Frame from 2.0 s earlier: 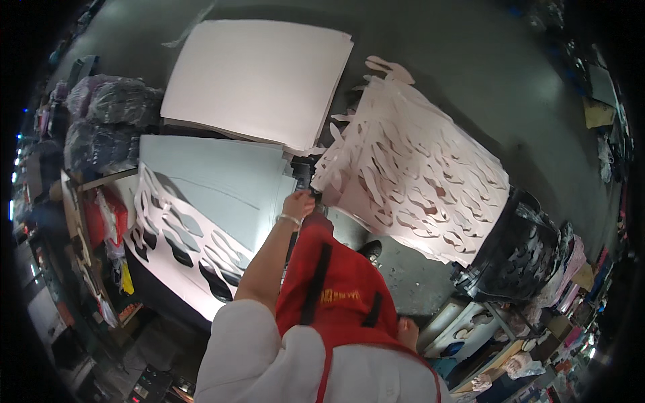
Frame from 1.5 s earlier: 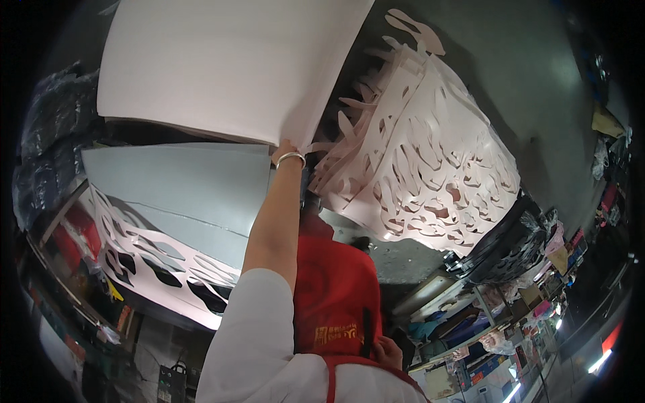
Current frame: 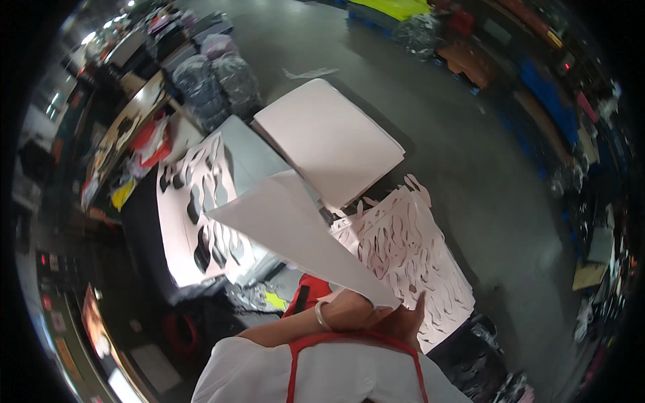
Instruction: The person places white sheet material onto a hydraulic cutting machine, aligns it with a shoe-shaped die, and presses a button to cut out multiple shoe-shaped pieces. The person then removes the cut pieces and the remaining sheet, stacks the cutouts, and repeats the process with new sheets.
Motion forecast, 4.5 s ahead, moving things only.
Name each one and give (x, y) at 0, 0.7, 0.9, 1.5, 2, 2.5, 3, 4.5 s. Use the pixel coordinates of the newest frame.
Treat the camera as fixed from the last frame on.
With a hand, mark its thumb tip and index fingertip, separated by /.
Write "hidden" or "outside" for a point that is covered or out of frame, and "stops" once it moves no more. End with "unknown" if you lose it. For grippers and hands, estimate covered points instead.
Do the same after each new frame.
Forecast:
large pinkish-white sheet: (292, 227) outside outside outside outside outside outside outside
shoe-shaped cutting die: hidden (101, 348) (101, 348) (101, 348) (101, 348) (101, 348) (101, 348) outside
left hand: (387, 311)/(392, 300) outside outside outside outside outside outside outside
right hand: (418, 290)/(381, 279) outside/(245, 395) outside unknown

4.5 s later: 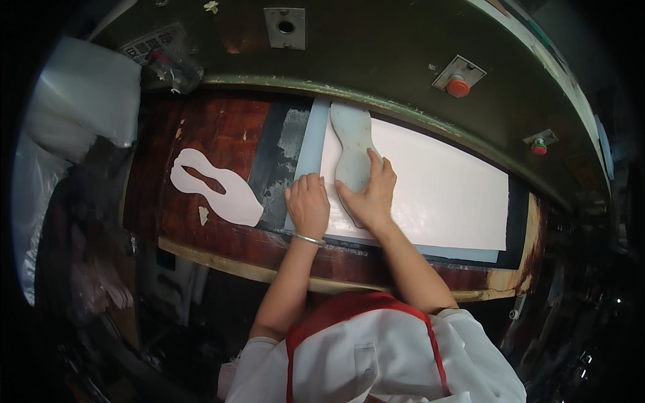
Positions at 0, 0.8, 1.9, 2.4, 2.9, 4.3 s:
large pinkish-white sheet: (413, 186) (442, 60) stops
shoe-shaped cutting die: (354, 159) hidden (385, 40) (412, 52) (424, 58) (443, 64)
red-brown sliding press table with cutting mat: (348, 264) (375, 168) (428, 111) (428, 111) (443, 99) (451, 174)
left hand: (323, 176)/(319, 175) (341, 149)/(336, 151) (356, 75)/(352, 64) (357, 74)/(352, 62) (397, 74)/(391, 74) (418, 161)/(414, 166)
right hand: (350, 178)/(379, 144) (499, 142)/(513, 142) (403, 63)/(407, 39) (425, 82)/(432, 49) (495, 19)/(513, 25) (466, 93)/(465, 65)

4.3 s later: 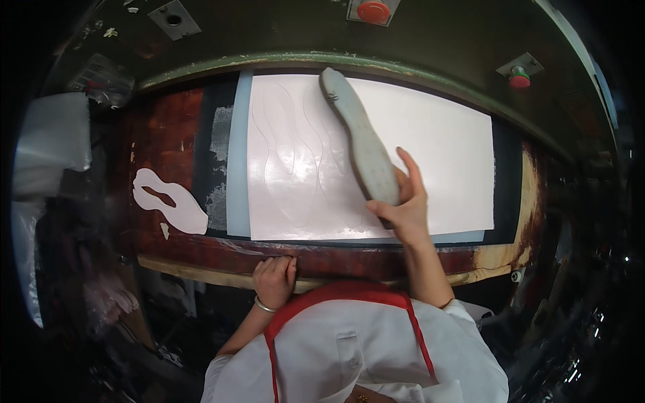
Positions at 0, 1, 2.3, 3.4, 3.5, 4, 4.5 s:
shoe-shaped cutting die: (361, 143) (402, 98) (388, 159) hidden hidden (411, 114) (402, 175)
red-brown sliding press table with cutting mat: (343, 260) (352, 161) (343, 270) (350, 160) (351, 162) (347, 192) (343, 280)
left hand: (294, 259)/(289, 263) (277, 149)/(273, 156) (285, 272)/(280, 275) (266, 148)/(259, 159) (263, 147)/(256, 160) (262, 188)/(257, 199) (274, 287)/(271, 290)
right hand: (363, 209)/(391, 154) (503, 78)/(540, 95) (384, 227)/(423, 179) (489, 78)/(535, 92) (480, 97)/(520, 104) (430, 196)/(431, 197) (387, 230)/(424, 199)

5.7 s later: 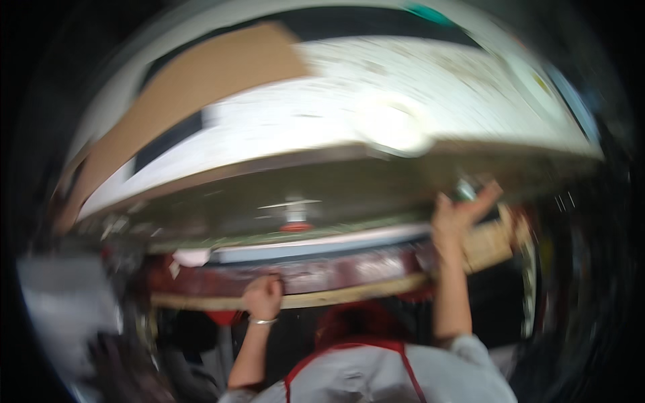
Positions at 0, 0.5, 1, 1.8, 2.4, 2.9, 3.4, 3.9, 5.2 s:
large pinkish-white sheet: (312, 245) (312, 245) (312, 245) (331, 204) (351, 192) (348, 208) (338, 210) (328, 223) (333, 244)
shoe-shaped cutting die: hidden hidden hidden (490, 193) (492, 231) stops
bunch of shoe-shaped cutouts: hidden hidden hidden hidden (422, 227) (267, 125) (375, 236) (331, 258) (191, 244)
red-brown sliding press table with cutting mat: (333, 272) (335, 167) (359, 199) (343, 327) stops
left hand: (275, 282)/(274, 283) (280, 166)/(278, 162) (299, 208)/(296, 213) (338, 259)/(330, 236) (420, 241)/(428, 221) (293, 174)/(293, 152) (368, 229)/(361, 222) (356, 291)/(362, 281) (132, 249)/(159, 247)
right hand: (444, 196)/(492, 186) (402, 160)/(408, 158) (431, 152)/(439, 143) (486, 229)/(506, 214) (427, 244)/(414, 234) (416, 267)/(407, 260) (412, 272)/(397, 259) (372, 305)/(361, 291) (340, 324)/(326, 309)

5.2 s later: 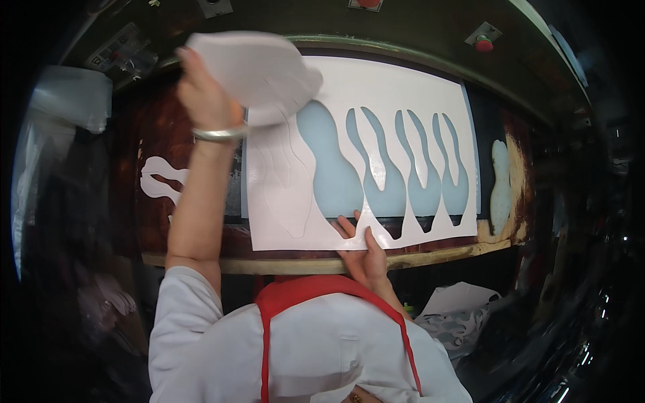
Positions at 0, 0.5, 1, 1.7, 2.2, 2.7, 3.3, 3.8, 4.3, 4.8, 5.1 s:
large pinkish-white sheet: (368, 146) (354, 149) (359, 155) (348, 155) (350, 159) (347, 181) (360, 207) (361, 219) (352, 234) (356, 265) (361, 267)
shoe-shaped cutting die: (500, 187) (500, 187) (500, 187) (500, 187) (500, 187) (500, 187) (503, 227) (499, 233) (271, 207) (280, 246) (280, 246)
bunch of shoe-shaped cutouts: (257, 76) (275, 174) (237, 151) (82, 160) (146, 223) (165, 261) stops
red-brown sliding press table with cutting mat: (338, 256) (338, 256) (338, 256) (338, 256) (338, 256) (338, 256) (338, 256) (338, 256) (338, 256) (321, 324) (328, 313)
left hand: (187, 58)/(220, 68) (299, 234)/(301, 213) (191, 144)/(207, 135) (40, 185)/(48, 170) (169, 235)/(160, 224) (257, 278)/(242, 262) (221, 243)/(211, 232) (249, 250)/(233, 237) (258, 264)/(243, 249) (239, 299)/(232, 286) (246, 301)/(242, 306)
right hand: (370, 224)/(353, 211) (321, 251)/(310, 229) (324, 246)/(310, 239) (387, 300)/(376, 291) (447, 291)/(437, 287) (475, 257)/(476, 258) (486, 266)/(506, 253) (483, 273)/(503, 254) (271, 267)/(283, 237) (438, 201)/(470, 190) (463, 191)/(505, 194)

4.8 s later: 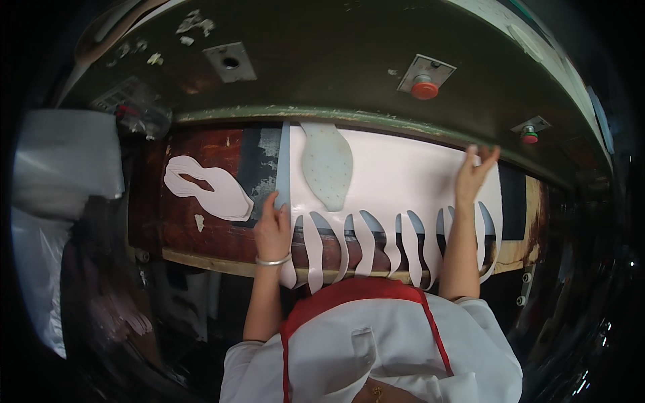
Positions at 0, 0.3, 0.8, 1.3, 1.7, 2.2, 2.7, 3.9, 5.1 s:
large pinkish-white sheet: (393, 186) (393, 196) (427, 99) (406, 99) (411, 104) (428, 90) (417, 111) (414, 173) (410, 184)
shoe-shaped cutting die: (326, 161) (326, 161) (326, 161) (326, 161) (344, 58) (396, 49) (395, 84) (375, 136) (443, 173)
red-brown sliding press table with cutting mat: (345, 252) (353, 241) (356, 132) (345, 137) (355, 203) (372, 178) (372, 146) (366, 214) (368, 206)
left hand: (286, 208)/(280, 197) (287, 215)/(282, 220) (302, 88)/(295, 98) (313, 97)/(307, 103) (307, 149)/(299, 159) (321, 129)/(315, 139) (311, 126)/(306, 133) (292, 216)/(288, 220) (291, 187)/(288, 193)
right hand: (467, 144)/(495, 143) (489, 144)/(524, 157) (493, 113)/(496, 120) (413, 66)/(424, 51) (343, 101)/(360, 64) (395, 94)/(416, 55) (546, 116)/(571, 144) (362, 196)/(393, 164) (548, 196)/(555, 199)

